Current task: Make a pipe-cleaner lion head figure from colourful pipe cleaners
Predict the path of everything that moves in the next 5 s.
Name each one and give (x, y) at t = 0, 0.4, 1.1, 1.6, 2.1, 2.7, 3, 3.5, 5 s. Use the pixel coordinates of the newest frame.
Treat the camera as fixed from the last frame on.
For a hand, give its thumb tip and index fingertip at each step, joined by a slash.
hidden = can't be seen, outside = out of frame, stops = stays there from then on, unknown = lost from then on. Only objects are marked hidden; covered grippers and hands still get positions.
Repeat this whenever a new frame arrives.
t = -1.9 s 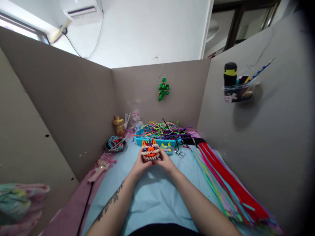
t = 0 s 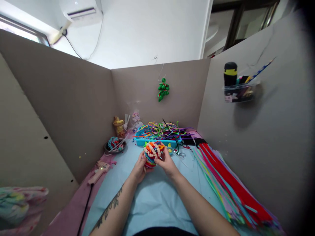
multicoloured pipe-cleaner lion head figure: (152, 154) (152, 155) (153, 160) (148, 150) (151, 157) (155, 156) (154, 158) (153, 157) (154, 159)
left hand: (147, 156)/(148, 150) (150, 157)/(147, 151) (152, 162)/(150, 156) (152, 160)/(140, 147) (154, 167)/(148, 152) (152, 162)/(147, 148) (151, 162)/(151, 152) (150, 158)/(150, 148) (153, 167)/(147, 149)
right hand: (155, 159)/(160, 143) (160, 156)/(165, 141) (158, 169)/(155, 154) (157, 160)/(165, 142) (157, 164)/(154, 151) (160, 162)/(159, 147) (157, 162)/(155, 153) (157, 158)/(157, 146) (157, 154)/(156, 146)

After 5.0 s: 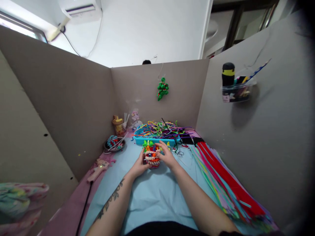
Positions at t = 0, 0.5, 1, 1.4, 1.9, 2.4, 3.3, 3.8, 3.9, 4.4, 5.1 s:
multicoloured pipe-cleaner lion head figure: (153, 157) (154, 157) (151, 150) (147, 147) (147, 153) (145, 155) (144, 158) (142, 158) (141, 157) (144, 157) (146, 158)
left hand: (152, 165)/(145, 147) (157, 169)/(146, 147) (147, 154)/(144, 148) (142, 152)/(143, 145) (136, 149)/(143, 146) (129, 150)/(136, 145) (125, 150)/(134, 146) (129, 149)/(136, 149) (129, 149)/(135, 148) (128, 150)/(136, 144) (138, 150)/(144, 151)
right hand: (155, 152)/(155, 145) (153, 152)/(153, 146) (154, 159)/(155, 144) (151, 158)/(155, 148) (154, 159)/(153, 149) (151, 161)/(149, 152) (152, 165)/(148, 156) (149, 164)/(148, 156) (148, 164)/(148, 156) (150, 162)/(150, 155) (153, 160)/(150, 152)

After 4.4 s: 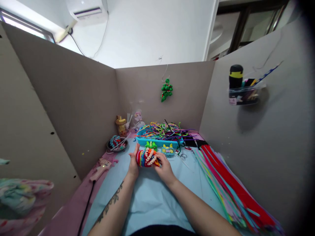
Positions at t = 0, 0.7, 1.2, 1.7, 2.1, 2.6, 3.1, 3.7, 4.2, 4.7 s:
multicoloured pipe-cleaner lion head figure: (147, 158) (149, 159) (153, 150) (151, 156) stops
left hand: (131, 151)/(139, 144) (140, 151)/(147, 152) (150, 159)/(145, 149) unknown
right hand: (153, 164)/(153, 157) (155, 162)/(153, 153) (155, 157)/(156, 145) (154, 163)/(153, 152) (155, 162)/(154, 156) (156, 161)/(155, 149) (155, 154)/(154, 148) (155, 154)/(152, 150) (156, 158)/(156, 148) (155, 162)/(156, 149)

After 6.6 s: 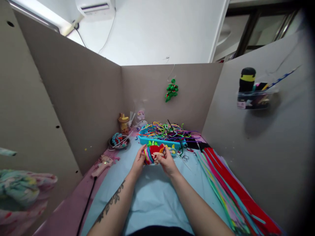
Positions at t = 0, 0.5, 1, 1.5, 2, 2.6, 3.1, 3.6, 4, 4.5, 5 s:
left hand: (146, 153)/(145, 146) (152, 158)/(151, 152) (153, 160)/(152, 154) (152, 158)/(151, 152) (152, 159)/(151, 153) (155, 162)/(152, 150) (142, 149)/(145, 147) (146, 152)/(147, 146) (156, 162)/(151, 152) (155, 158)/(151, 149) (155, 157)/(152, 149)

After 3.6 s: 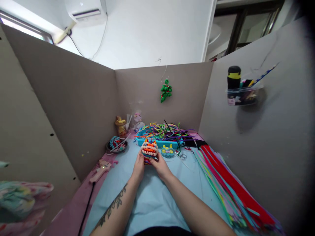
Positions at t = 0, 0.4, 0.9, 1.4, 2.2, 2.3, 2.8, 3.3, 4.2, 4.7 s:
multicoloured pipe-cleaner lion head figure: (150, 151) (152, 155) (153, 156) (152, 156) (153, 160) (152, 159) (152, 157) stops
left hand: (143, 153)/(144, 148) (153, 163)/(148, 153) (152, 159)/(149, 151) (152, 158)/(149, 151) (148, 153)/(151, 151) (147, 153)/(148, 151) (152, 158)/(149, 151) (156, 162)/(149, 151) (153, 160)/(149, 152) (147, 154)/(148, 152)
right hand: (149, 158)/(151, 149) (163, 149)/(157, 147) (164, 150)/(162, 146) (159, 151)/(160, 148) (157, 152)/(157, 149) (158, 151)/(158, 148) (160, 150)/(157, 149) (161, 149)/(158, 148) (160, 150)/(159, 148) (159, 151)/(159, 148)

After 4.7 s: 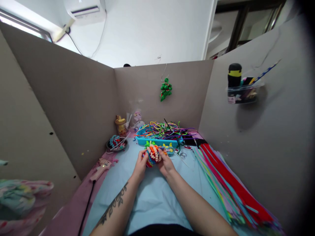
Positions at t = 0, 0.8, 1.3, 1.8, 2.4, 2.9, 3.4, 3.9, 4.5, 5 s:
left hand: (147, 153)/(148, 150) (150, 155)/(149, 150) (152, 157)/(149, 149) (153, 159)/(150, 149) (146, 152)/(147, 149) (142, 151)/(146, 150) (142, 152)/(144, 152) (151, 165)/(142, 147) (149, 164)/(138, 148) (150, 162)/(140, 147)
right hand: (159, 150)/(159, 147) (160, 147)/(157, 147) (160, 148)/(156, 148) (160, 149)/(158, 148) (160, 150)/(157, 146) (153, 158)/(155, 148) (153, 161)/(152, 149) (153, 165)/(151, 154) (155, 166)/(153, 152) (152, 164)/(152, 149)

